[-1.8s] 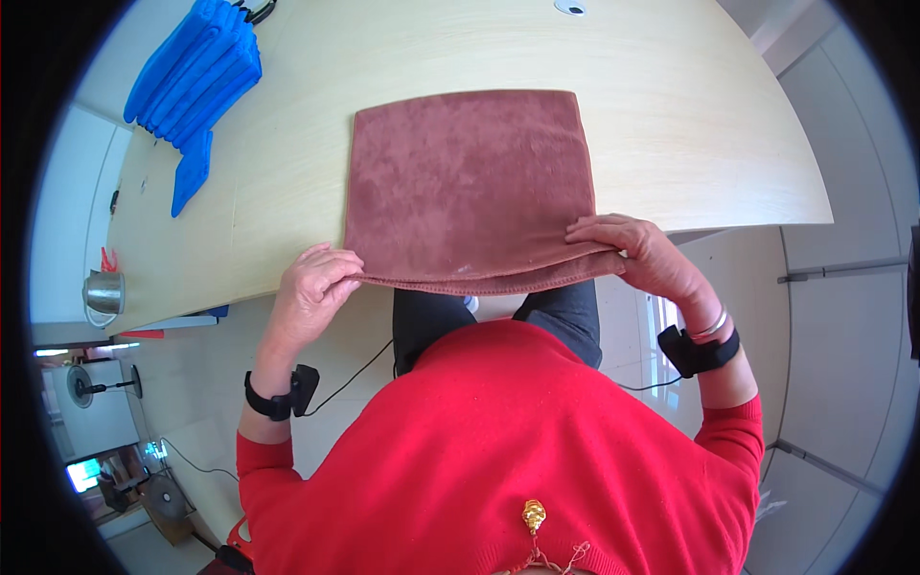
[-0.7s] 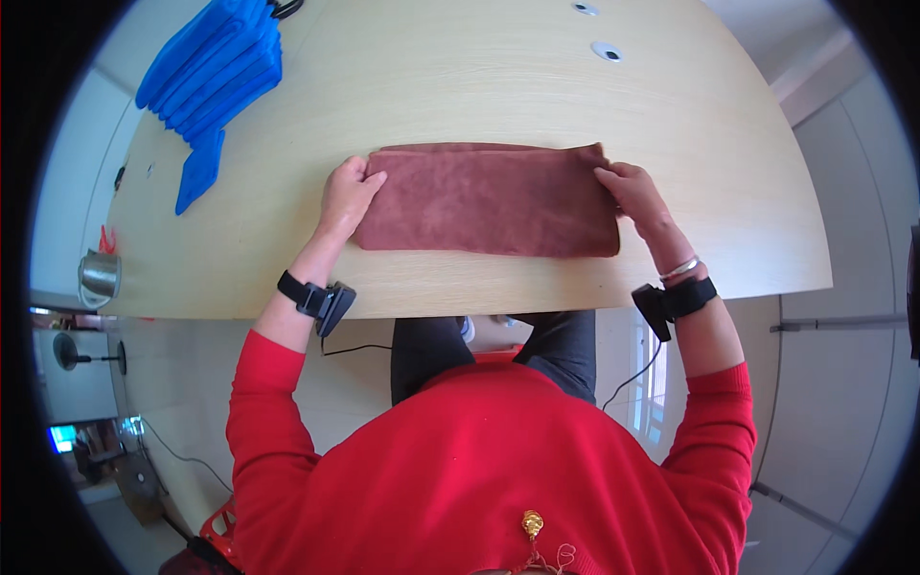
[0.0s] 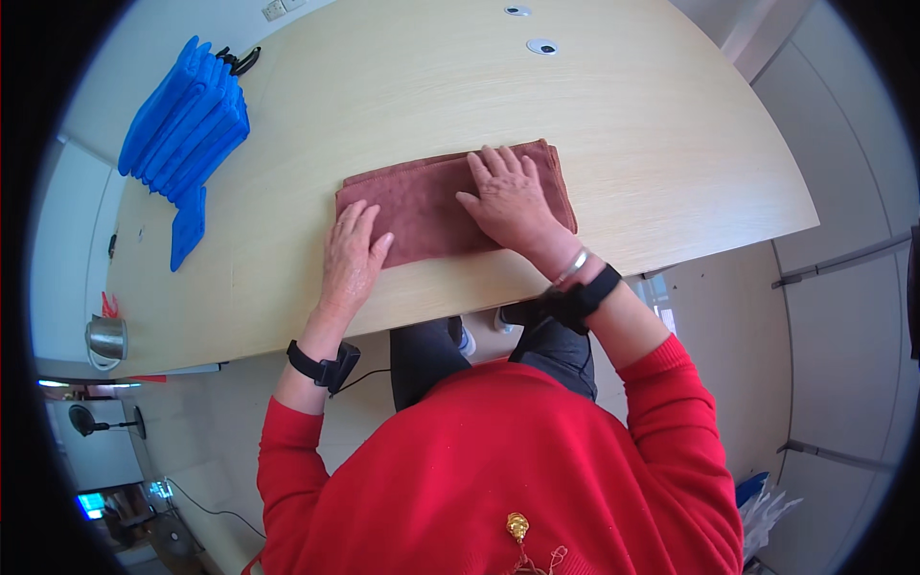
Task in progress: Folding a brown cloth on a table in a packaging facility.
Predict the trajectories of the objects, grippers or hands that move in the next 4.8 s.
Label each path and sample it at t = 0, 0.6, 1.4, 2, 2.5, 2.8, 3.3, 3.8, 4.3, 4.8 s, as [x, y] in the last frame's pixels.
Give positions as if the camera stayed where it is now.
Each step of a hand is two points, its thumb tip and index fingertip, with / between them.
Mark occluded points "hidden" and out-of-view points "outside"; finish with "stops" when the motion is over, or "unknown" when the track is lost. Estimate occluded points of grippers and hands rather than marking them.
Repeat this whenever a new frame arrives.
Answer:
brown cloth: [450, 204] [446, 207] [450, 208] [446, 238] stops
left hand: [381, 233]/[366, 203] [341, 218]/[326, 194] [351, 241]/[320, 214] [346, 283]/[314, 254] [433, 271]/[425, 234] [409, 286]/[395, 247] [347, 297]/[332, 269] [442, 266]/[424, 224] [354, 272]/[334, 243] [428, 296]/[424, 276]
right hand: [469, 194]/[477, 150] [542, 185]/[553, 163] [557, 219]/[567, 187] [566, 230]/[567, 201] [445, 250]/[438, 214] [491, 258]/[487, 220] [553, 233]/[552, 194] [439, 256]/[445, 215] unknown

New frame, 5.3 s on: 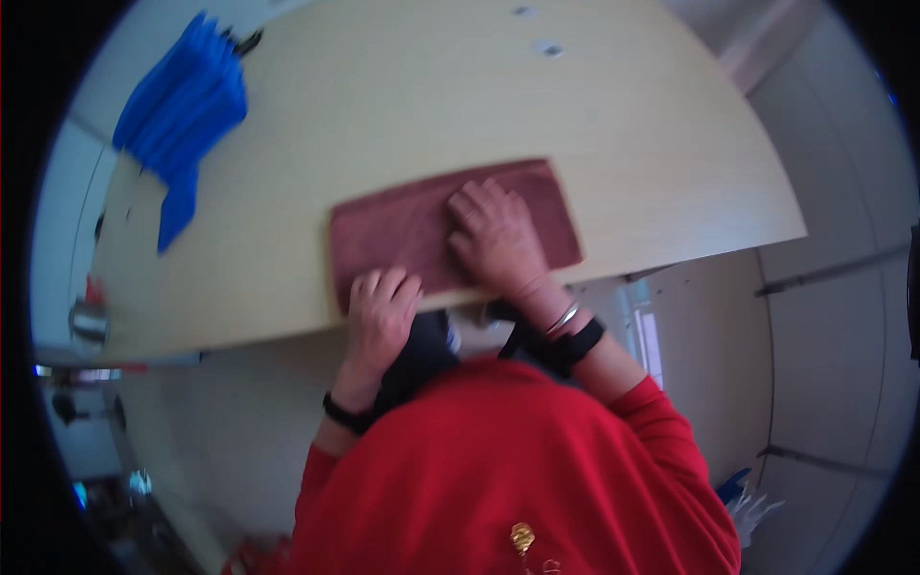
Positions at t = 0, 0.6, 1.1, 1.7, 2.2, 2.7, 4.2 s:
left hand: [418, 295]/[416, 281] [421, 300]/[421, 287] [401, 296]/[395, 279] [332, 267]/[317, 254] [350, 264]/[337, 238] [315, 229]/[351, 223] [277, 236]/[349, 267]
right hand: [457, 237]/[459, 199] [452, 301]/[428, 266] [508, 275]/[497, 244] [473, 250]/[460, 226] [395, 220]/[379, 193] [410, 225]/[389, 216] [425, 207]/[433, 203]

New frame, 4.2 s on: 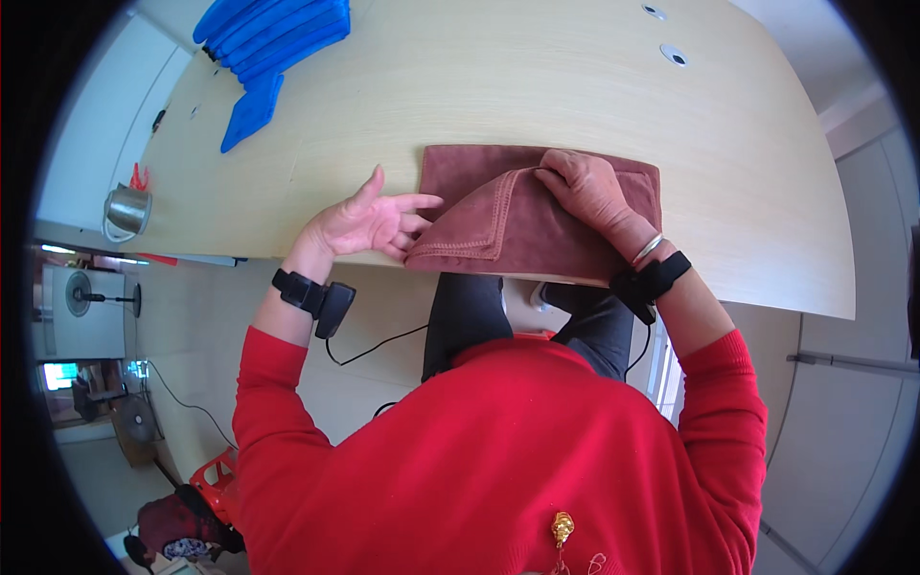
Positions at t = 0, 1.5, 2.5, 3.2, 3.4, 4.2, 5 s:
brown cloth: [542, 213] [520, 197] [520, 192] [534, 200] [531, 196] [520, 192] [530, 195]
left hand: [377, 156]/[444, 209] [410, 174]/[400, 177] [413, 168]/[403, 137] [497, 172]/[495, 151] [496, 168]/[496, 141] [430, 201]/[407, 164] [427, 167]/[434, 151]
right hand: [540, 172]/[547, 171] [622, 173]/[613, 162] [620, 160]/[621, 146] [564, 169]/[563, 155] [561, 170]/[561, 147] [616, 197]/[640, 162] [506, 125]/[526, 109]

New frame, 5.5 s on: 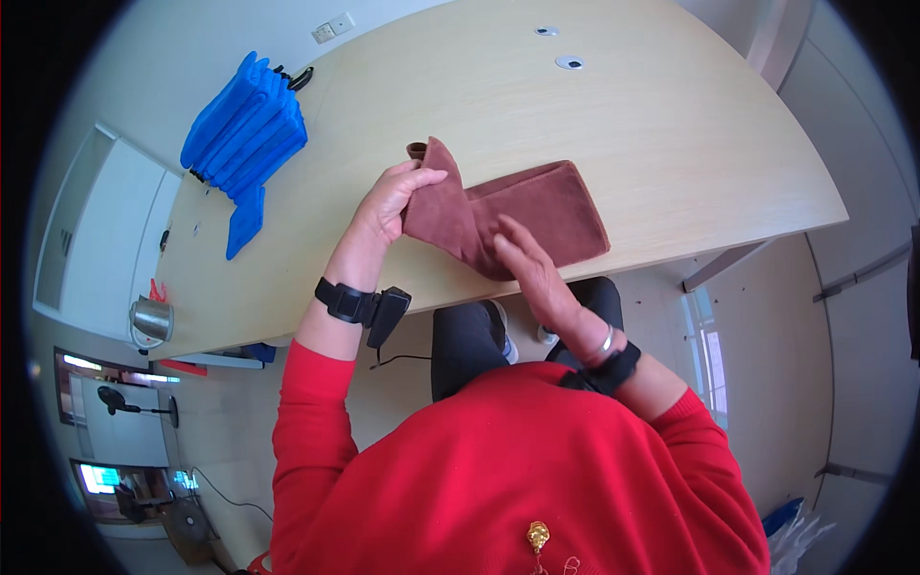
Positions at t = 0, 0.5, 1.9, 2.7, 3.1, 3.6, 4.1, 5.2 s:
brown cloth: [503, 218] [548, 222] [547, 221] [533, 227] [526, 231] [518, 239] [516, 235] [512, 232]
left hand: [442, 174]/[449, 166] [560, 185]/[553, 187] [547, 239]/[550, 208] [505, 290]/[513, 273] [485, 198]/[474, 181] [456, 253]/[445, 250] [506, 239]/[498, 203] unknown
right hand: [504, 230]/[500, 211] [529, 247]/[522, 242] [579, 257]/[559, 269] [541, 203]/[547, 171] [538, 207]/[541, 174] [505, 190]/[503, 159] [511, 236]/[520, 194] [525, 220]/[527, 183]

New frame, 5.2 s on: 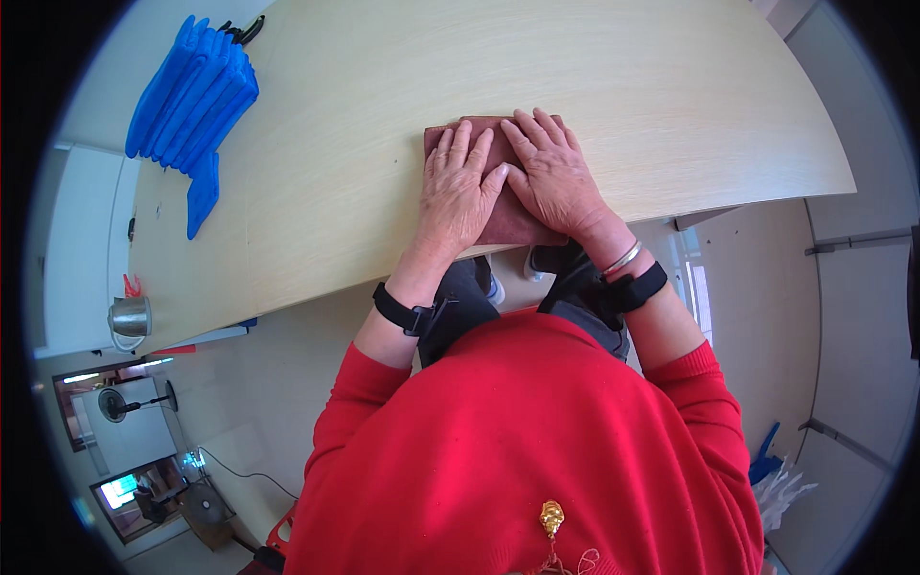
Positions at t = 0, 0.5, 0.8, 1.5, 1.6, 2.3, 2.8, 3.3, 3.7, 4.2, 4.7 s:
right hand: [508, 163]/[510, 119] [500, 170]/[502, 127] [499, 180]/[498, 138] [494, 172]/[502, 128] [490, 167]/[500, 122] [494, 166]/[500, 121] [525, 136]/[535, 96] [494, 140]/[491, 104] [498, 168]/[504, 123] [539, 163]/[544, 120] [514, 164]/[512, 126]

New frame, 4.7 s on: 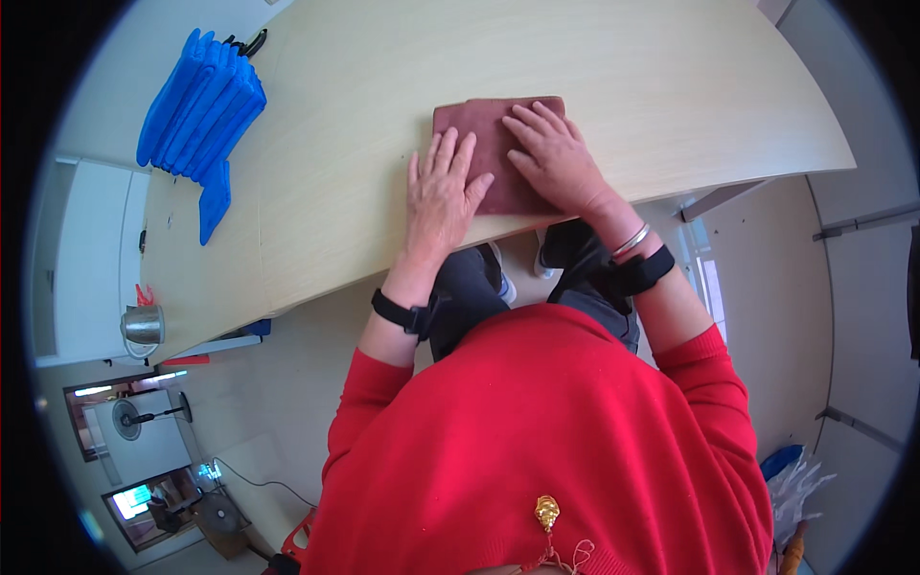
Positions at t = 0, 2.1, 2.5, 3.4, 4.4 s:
brown cloth: [502, 157] [481, 158] stops
left hand: [486, 174]/[464, 134] [501, 172]/[465, 131] [461, 156]/[474, 135] [200, 542]/[180, 512] [493, 160]/[452, 125]
right hand: [515, 154]/[511, 118] [481, 146]/[482, 107] [479, 151]/[477, 113] unknown

